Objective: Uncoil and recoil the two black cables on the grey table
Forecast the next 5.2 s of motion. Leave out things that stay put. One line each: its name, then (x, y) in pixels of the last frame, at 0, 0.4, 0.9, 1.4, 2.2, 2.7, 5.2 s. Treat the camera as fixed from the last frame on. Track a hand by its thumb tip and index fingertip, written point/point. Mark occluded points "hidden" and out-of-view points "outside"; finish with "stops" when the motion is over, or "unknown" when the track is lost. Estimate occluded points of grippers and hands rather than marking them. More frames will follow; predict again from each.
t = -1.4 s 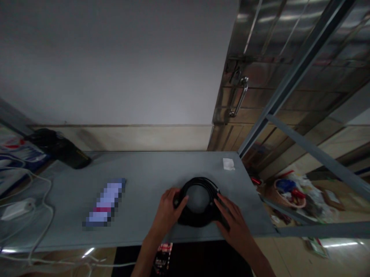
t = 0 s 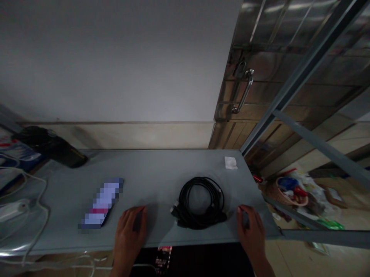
coiled black cable: (200, 203) (200, 203) (200, 203) (200, 203) (204, 181) (203, 181) (202, 185)
right hand: (238, 211)/(238, 209) (238, 211)/(238, 209) (237, 211)/(238, 209) (221, 221)/(228, 208) (198, 200)/(201, 191) (201, 196)/(201, 194) (212, 249)/(206, 248)

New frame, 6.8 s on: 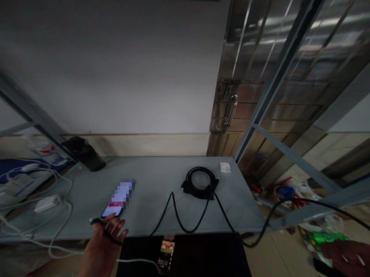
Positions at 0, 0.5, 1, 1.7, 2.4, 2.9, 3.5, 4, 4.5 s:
black cable: (202, 219) (164, 213) (164, 201) (164, 194) (160, 185) stops
black cable: hidden hidden hidden hidden hidden (214, 182) (209, 188) (207, 188) (239, 176)
coiled black cable: (201, 183) (201, 183) (201, 183) (204, 185) (208, 186) (206, 191) stops
left hand: (102, 219)/(111, 217) (148, 205)/(157, 205) (153, 199)/(149, 196) (162, 214)/(165, 207) (157, 203)/(156, 196) (155, 203)/(154, 196) (155, 204)/(154, 198) (154, 204)/(153, 199) (151, 205)/(151, 201)

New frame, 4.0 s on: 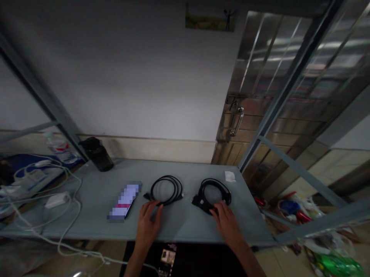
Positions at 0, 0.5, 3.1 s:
black cable: (214, 195) (249, 184) (177, 226)
left hand: (161, 207)/(160, 202) (160, 208)/(159, 204) (159, 226)/(165, 222)
right hand: (214, 209)/(213, 208) (277, 199)/(273, 205) (176, 254)/(171, 251)

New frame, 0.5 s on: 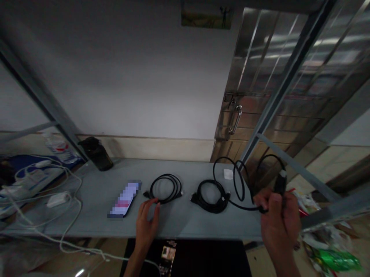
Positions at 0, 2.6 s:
black cable: (246, 181) (176, 223)
left hand: (159, 207)/(158, 202) (158, 224)/(165, 220)
right hand: (273, 194)/(269, 201) (175, 250)/(170, 248)

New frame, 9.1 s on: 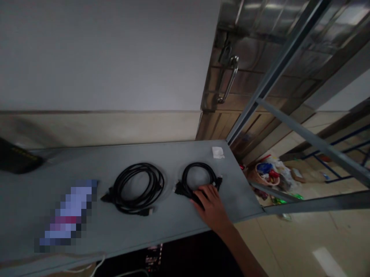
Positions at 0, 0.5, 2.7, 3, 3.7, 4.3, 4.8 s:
black cable: hidden hidden hidden hidden (268, 182) (217, 233) (196, 250)
coiled black cable: (198, 182) (200, 187) (203, 178) (204, 180) (207, 187) stops
right hand: (193, 200)/(193, 193) (185, 199)/(188, 197) unknown

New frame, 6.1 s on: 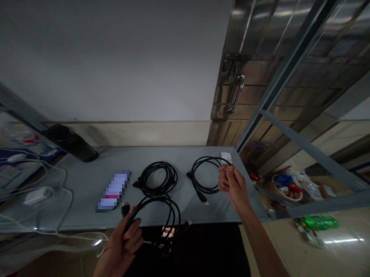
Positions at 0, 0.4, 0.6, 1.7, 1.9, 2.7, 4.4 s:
black cable: (156, 219) (148, 217) (148, 214) (187, 221) (193, 219) (215, 225) (160, 190)
left hand: (134, 213)/(136, 209) (123, 213)/(127, 206) (125, 210)/(130, 204) (175, 212)/(176, 205) (169, 219)/(172, 205) (50, 226)/(70, 215) unknown
right hand: (228, 166)/(220, 171) (212, 159)/(216, 159) (196, 187)/(203, 169) (210, 232)/(201, 239) (229, 227)/(217, 231) outside (158, 215)/(164, 206)

